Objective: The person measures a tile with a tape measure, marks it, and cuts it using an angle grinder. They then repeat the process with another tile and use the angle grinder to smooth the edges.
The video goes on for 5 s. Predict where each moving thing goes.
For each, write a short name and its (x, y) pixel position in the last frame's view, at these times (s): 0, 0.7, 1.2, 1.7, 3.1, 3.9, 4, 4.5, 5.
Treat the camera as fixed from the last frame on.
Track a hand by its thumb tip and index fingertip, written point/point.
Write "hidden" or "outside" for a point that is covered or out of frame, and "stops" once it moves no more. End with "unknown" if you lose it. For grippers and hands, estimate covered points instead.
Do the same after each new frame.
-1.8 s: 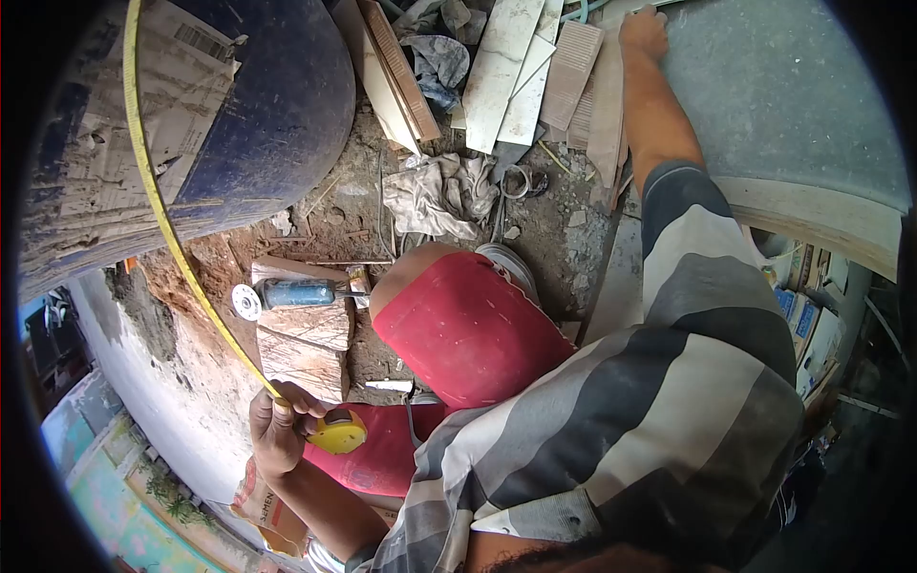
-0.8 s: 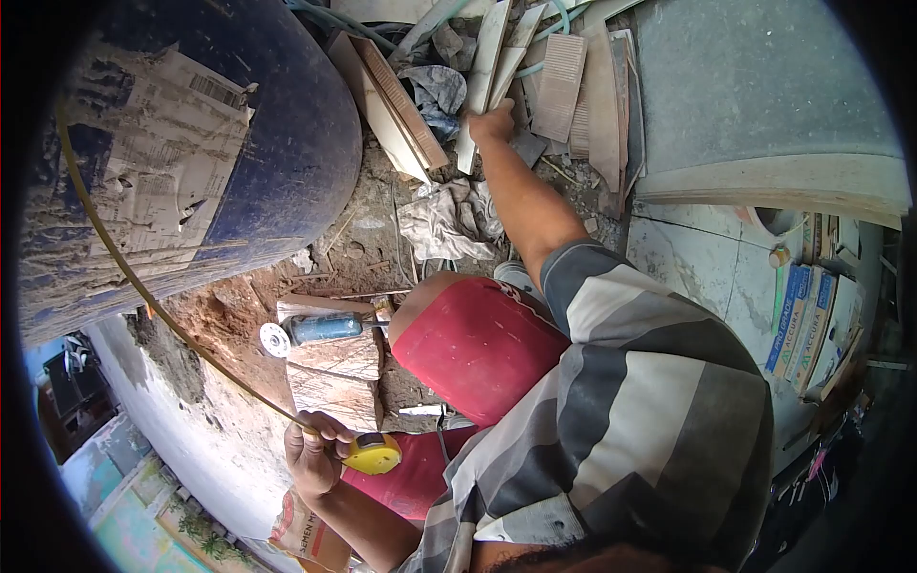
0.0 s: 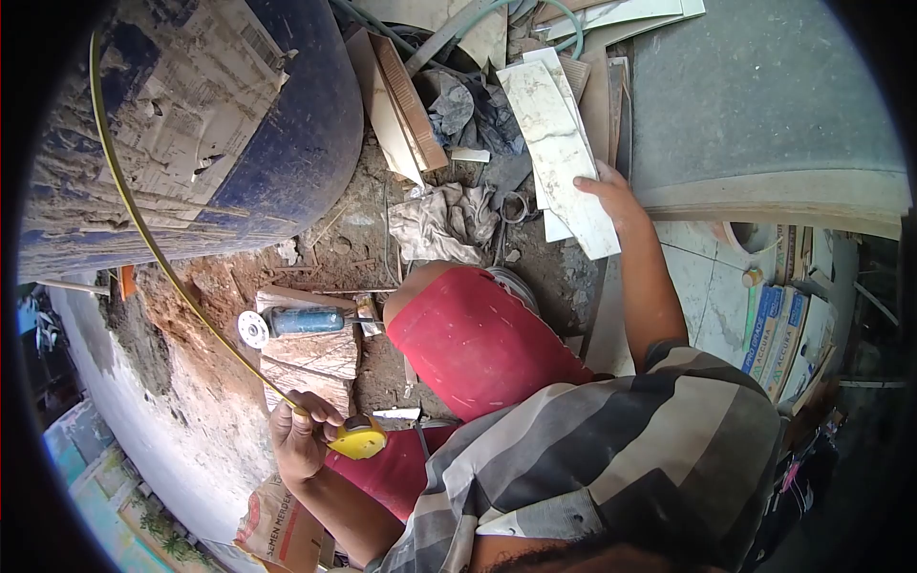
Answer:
yellow tape measure: (355, 438) (357, 445) (358, 443) (370, 367) (398, 298) stops
bunch of white tile offcuts: (559, 150) (644, 109) (637, 103) (630, 115) stops
left hand: (296, 411)/(315, 417) (296, 429)/(314, 431) (289, 433)/(311, 433) (331, 335)/(351, 343) (320, 431)/(330, 421) unknown
right hand: (574, 183)/(571, 164) (640, 156)/(651, 151) (626, 139)/(643, 118) (514, 143)/(528, 116) (647, 335)/(663, 308) unknown

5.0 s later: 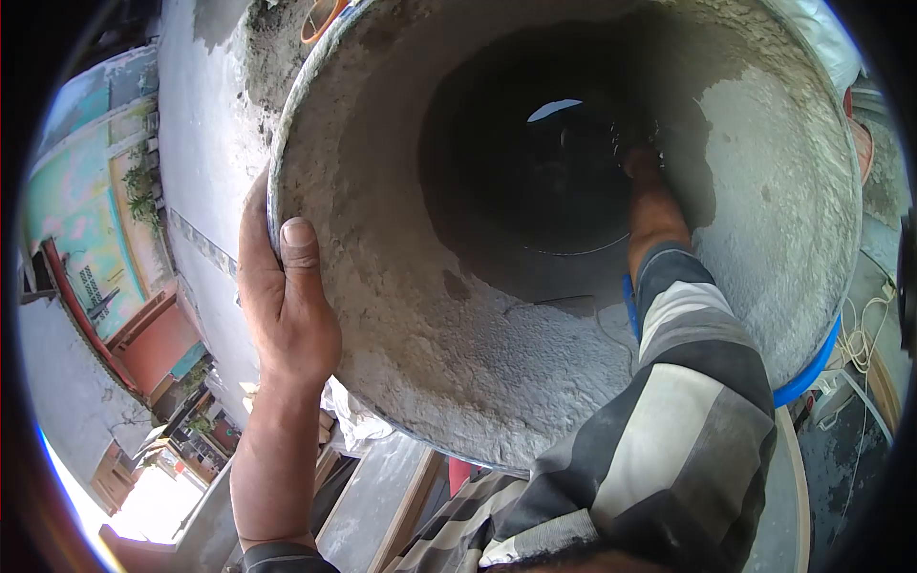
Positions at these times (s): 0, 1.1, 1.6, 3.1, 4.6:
white tile strip with a grey vein: hidden (642, 281) (414, 572) (307, 430) (431, 263)
left hand: (301, 216)/(280, 163) (237, 289)/(212, 240) outside (306, 469)/(301, 451) (416, 276)/(421, 273)
right hand: (626, 151)/(632, 146) (715, 396)/(753, 346) outside (205, 409)/(191, 389) (501, 282)/(504, 271)

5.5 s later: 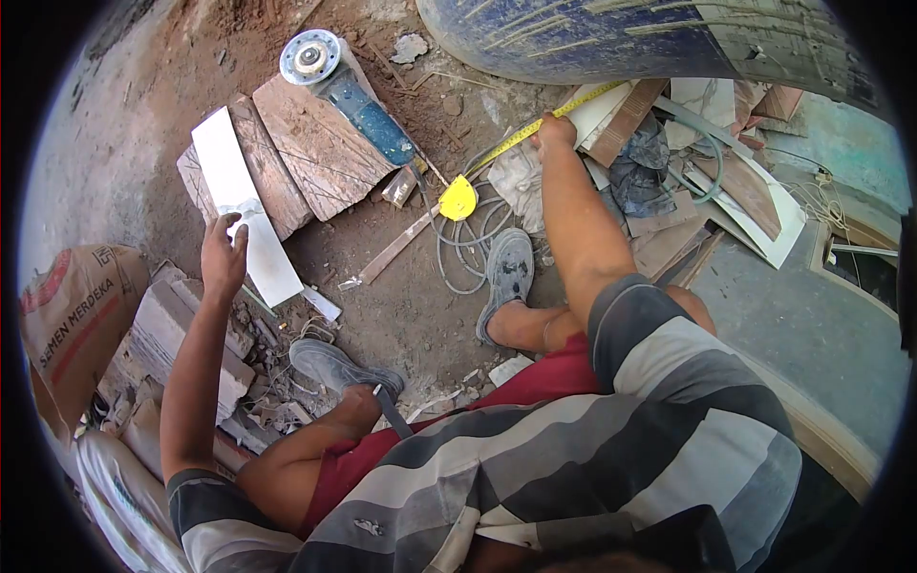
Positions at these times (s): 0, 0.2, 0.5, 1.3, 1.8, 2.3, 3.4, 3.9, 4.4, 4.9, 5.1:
yellow tape measure: (458, 199) (461, 204) (460, 208) (303, 315) (314, 455) (315, 388) (318, 345) (333, 314) (330, 293) (342, 337) (367, 338)
left hand: (237, 224)/(229, 212) (312, 223)/(314, 215) (444, 233)/(444, 197) (334, 299)/(334, 278) (271, 403)/(309, 393) (254, 387)/(272, 385) (264, 318)/(278, 324) (294, 285)/(308, 284) (277, 278)/(290, 271) (250, 305)/(265, 295) (261, 305)/(273, 291)
right hand: (543, 112)/(544, 119) (579, 138)/(573, 138) (580, 210)/(563, 201) (153, 273)/(178, 258) (107, 148)/(116, 160) (222, 212)/(243, 214) (288, 219)/(304, 192) (266, 253)/(284, 249) (328, 315)/(323, 280) (338, 356)/(326, 323) (368, 356)/(355, 329)

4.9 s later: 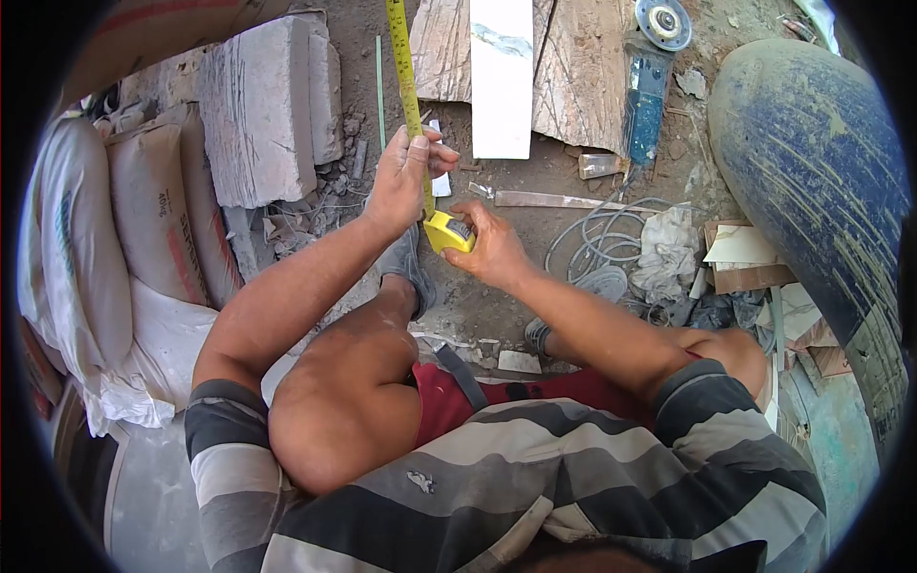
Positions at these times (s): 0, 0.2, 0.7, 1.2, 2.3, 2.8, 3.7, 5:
yellow tape measure: (449, 233) (468, 259) (526, 276) (515, 281) (506, 279) (503, 280) stops
left hand: (423, 136)/(439, 139) (428, 145)/(449, 143) (508, 189)/(513, 190) (487, 187)/(499, 191) (483, 173)/(490, 168) (479, 165)/(488, 162) stops
right hand: (446, 254)/(459, 214) (468, 275)/(479, 242) (504, 295)/(513, 259) (526, 129)/(536, 132) (475, 78)/(484, 77) (479, 80)/(491, 80) (472, 65)/(489, 69) outside

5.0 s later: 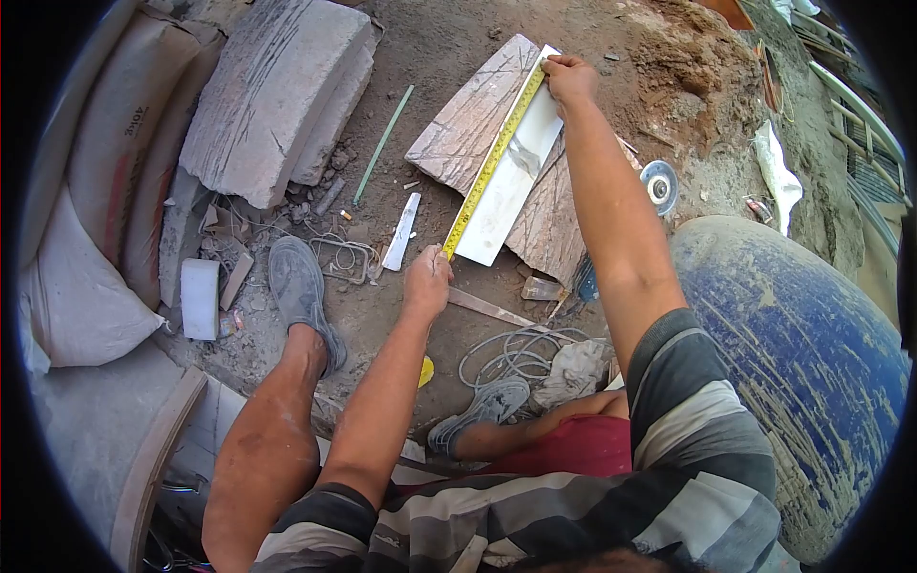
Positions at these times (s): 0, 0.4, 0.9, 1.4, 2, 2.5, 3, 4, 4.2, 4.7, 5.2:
yellow tape measure: (424, 371) (424, 371) (425, 369) (426, 370) (425, 369) (479, 263) (453, 378) stops
left hand: (442, 254)/(447, 261) (442, 256)/(448, 261) (441, 254)/(446, 261) (443, 254)/(448, 260) (443, 255)/(447, 261) (471, 270)/(471, 278) (479, 270)/(482, 276) stops
right hand: (539, 63)/(543, 61) (540, 62)/(543, 60) (540, 60)/(542, 60) (539, 61)/(542, 61) (540, 62)/(543, 61) (591, 98)/(591, 96) (590, 87)/(589, 84) (581, 86)/(581, 83) stops

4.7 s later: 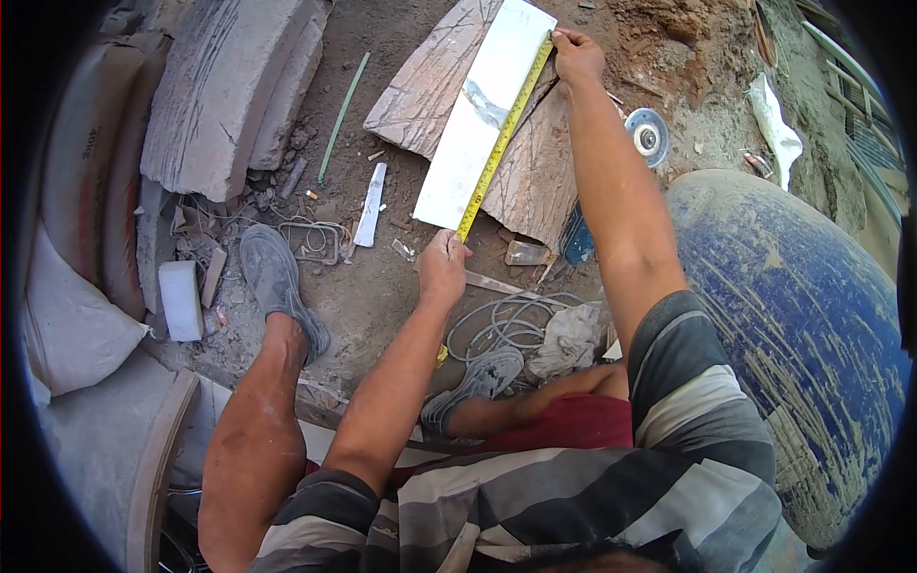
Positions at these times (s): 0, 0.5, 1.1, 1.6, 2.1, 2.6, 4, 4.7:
yellow tape measure: (441, 352) (441, 352) (441, 353) (437, 357) (388, 306) (394, 270) (158, 273) (206, 253)
thin tapered tile sliver: (499, 285) (499, 285) (499, 285) (499, 285) (499, 285) (470, 279) (454, 279) (504, 256)
left hand: (456, 238)/(461, 244) (457, 238)/(462, 244) (455, 236)/(460, 242) (452, 244)/(457, 249) (332, 166)/(342, 164) (359, 115)/(362, 115) (50, 222)/(59, 219) (104, 192)/(101, 194)
right hand: (551, 33)/(551, 34) (552, 32)/(551, 34) (556, 31)/(556, 32) (562, 29)/(568, 30) (705, 166)/(710, 165) (473, 283)/(471, 280) (449, 280)/(443, 276) (496, 257)/(491, 251)

